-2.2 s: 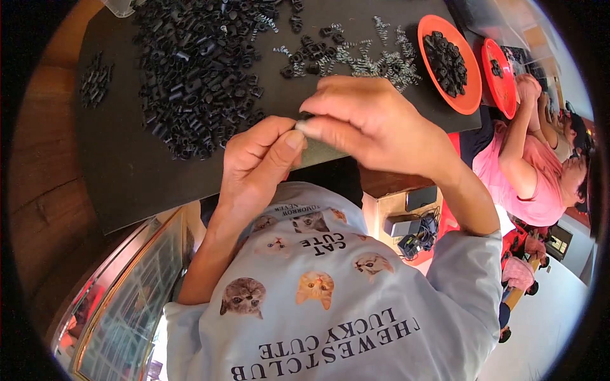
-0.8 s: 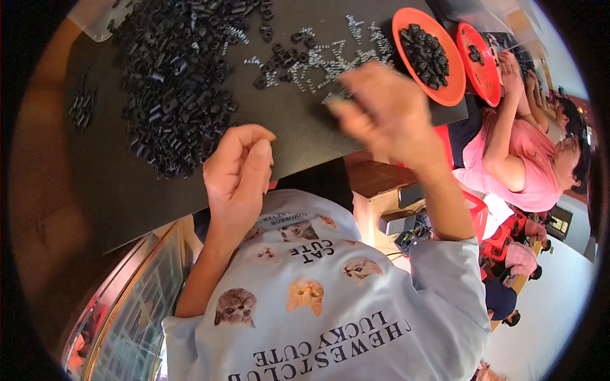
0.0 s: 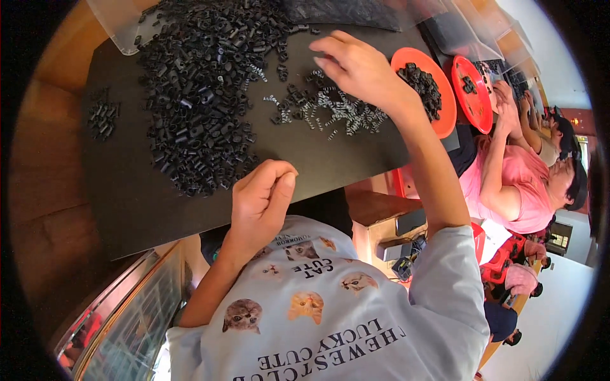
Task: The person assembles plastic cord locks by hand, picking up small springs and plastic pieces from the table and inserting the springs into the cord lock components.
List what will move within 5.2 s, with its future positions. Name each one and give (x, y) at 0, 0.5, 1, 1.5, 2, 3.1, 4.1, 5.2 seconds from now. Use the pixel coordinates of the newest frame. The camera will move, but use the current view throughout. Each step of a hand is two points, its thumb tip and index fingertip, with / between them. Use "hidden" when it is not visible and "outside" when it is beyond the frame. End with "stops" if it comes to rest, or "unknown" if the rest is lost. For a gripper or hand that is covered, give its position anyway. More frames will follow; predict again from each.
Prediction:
right hand: (324, 60)/(319, 47) (304, 87)/(289, 74) (287, 79)/(275, 70) (297, 96)/(290, 88) (286, 92)/(278, 83) (337, 100)/(332, 93) (361, 78)/(354, 74) (316, 135)/(311, 130)

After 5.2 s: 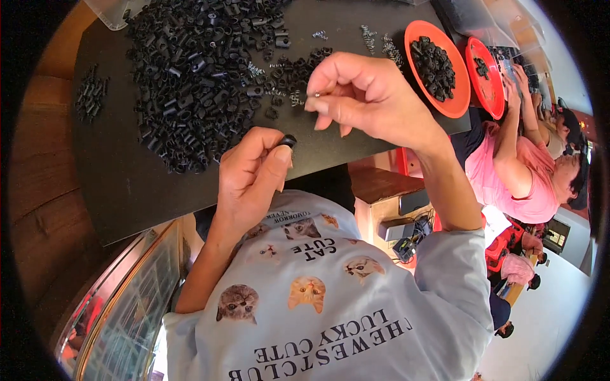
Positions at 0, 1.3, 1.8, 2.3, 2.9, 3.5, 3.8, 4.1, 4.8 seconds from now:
black cord lock plunger: hidden hidden (318, 38) (317, 34) (293, 130) (292, 143) (288, 139) hidden hidden
right hand: (318, 103)/(314, 97) (348, 42)/(343, 36) (324, 41)/(323, 32) (324, 41)/(322, 24) (302, 131)/(295, 125) (306, 145)/(309, 143) (305, 140)/(308, 138) (302, 135)/(304, 137) (295, 152)/(301, 128)

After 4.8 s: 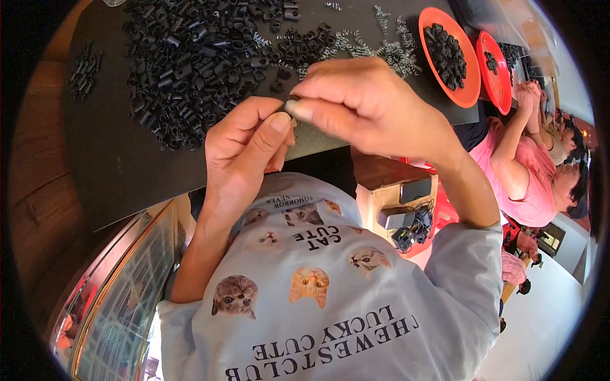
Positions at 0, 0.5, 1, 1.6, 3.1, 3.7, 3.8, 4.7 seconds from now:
black cord lock body: (287, 109) (289, 110) (293, 113) (293, 112) (295, 115) (297, 118) (298, 118) (300, 123)
left hand: (283, 115)/(294, 119) (282, 115)/(293, 121) (289, 118)/(297, 128) (290, 113)/(297, 123) (292, 120)/(301, 119) (293, 122)/(299, 131) (295, 122)/(299, 131) (283, 119)/(299, 122)
right hand: (303, 127)/(311, 102) (303, 125)/(311, 99) (303, 106)/(326, 112) (306, 110)/(322, 103) (319, 121)/(321, 112) (326, 120)/(334, 113) (326, 119)/(333, 115) (302, 134)/(328, 112)

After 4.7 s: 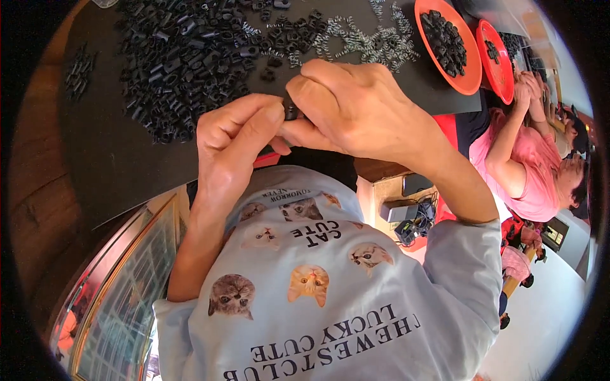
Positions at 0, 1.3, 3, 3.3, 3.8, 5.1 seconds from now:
black cord lock body: hidden hidden hidden (287, 64) (285, 110) (285, 116)
left hand: (272, 108)/(290, 111) (266, 105)/(282, 123) (309, 132)/(291, 143) (287, 111)/(294, 123) (282, 110)/(287, 127) (279, 120)/(289, 120)
right hand: (293, 123)/(318, 100) (455, 39)/(459, 27) (279, 53)/(279, 45) (296, 75)/(287, 59) (333, 82)/(317, 63) (358, 72)/(359, 66)

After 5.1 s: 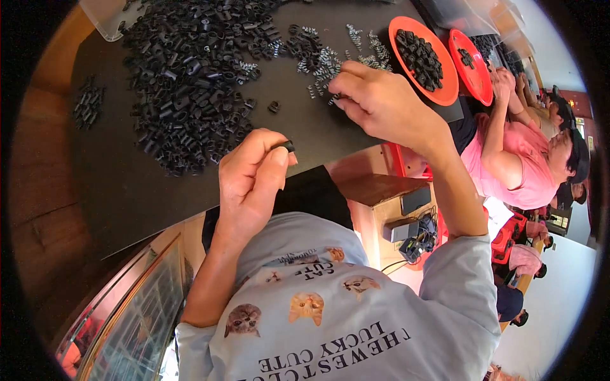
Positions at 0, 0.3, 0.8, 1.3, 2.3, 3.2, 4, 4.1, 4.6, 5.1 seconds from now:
black cord lock body: (285, 146) (277, 146) (274, 138) (281, 136) (283, 145) (271, 137) (281, 142) (280, 143) (272, 141) (269, 135)
small metal spring: hidden hidden (307, 121) (284, 129) hidden hidden hidden hidden hidden hidden
black cord lock plunger: (274, 107) (274, 107) (274, 107) (274, 107) (274, 107) (284, 104) (285, 133) (284, 133) (276, 135) hidden
left hand: (280, 149)/(289, 149) (269, 145)/(284, 150) (270, 141)/(283, 141) (278, 142)/(292, 143) (279, 151)/(291, 148) (267, 141)/(280, 151) (275, 142)/(289, 150) (274, 145)/(288, 147) (264, 141)/(280, 144) (260, 138)/(278, 139)
right hand: (345, 99)/(346, 94) (342, 104)/(342, 94) (312, 114)/(312, 117) (287, 121)/(287, 130) (293, 104)/(280, 88) (290, 114)/(289, 105) (292, 131)/(292, 135) (289, 133)/(292, 137) (285, 135)/(287, 137) (285, 129)/(293, 128)

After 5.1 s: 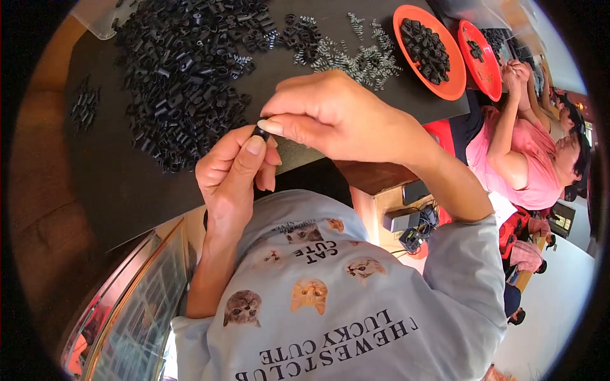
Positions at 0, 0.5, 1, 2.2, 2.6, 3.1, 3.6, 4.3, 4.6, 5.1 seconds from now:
black cord lock body: (261, 133) (282, 138) hidden hidden hidden hidden hidden hidden hidden hidden
small black plastic piece: hidden hidden hidden (238, 63) (275, 66) hidden hidden hidden hidden hidden
left hand: (251, 137)/(271, 136) (249, 137)/(277, 141) (265, 142)/(283, 154) (284, 152)/(285, 162) (284, 154)/(285, 162) (283, 151)/(284, 161) (289, 160)/(285, 167) (288, 156)/(282, 163) (288, 155)/(282, 162) (249, 132)/(272, 136)
right hand: (276, 128)/(285, 126) (287, 148)/(308, 126) (428, 51)/(438, 44) (249, 62)/(246, 56) (287, 71)/(278, 61) (263, 79)/(248, 73) (271, 75)/(250, 71) (243, 84)/(240, 80) (233, 88)/(228, 80) (272, 129)/(260, 117)

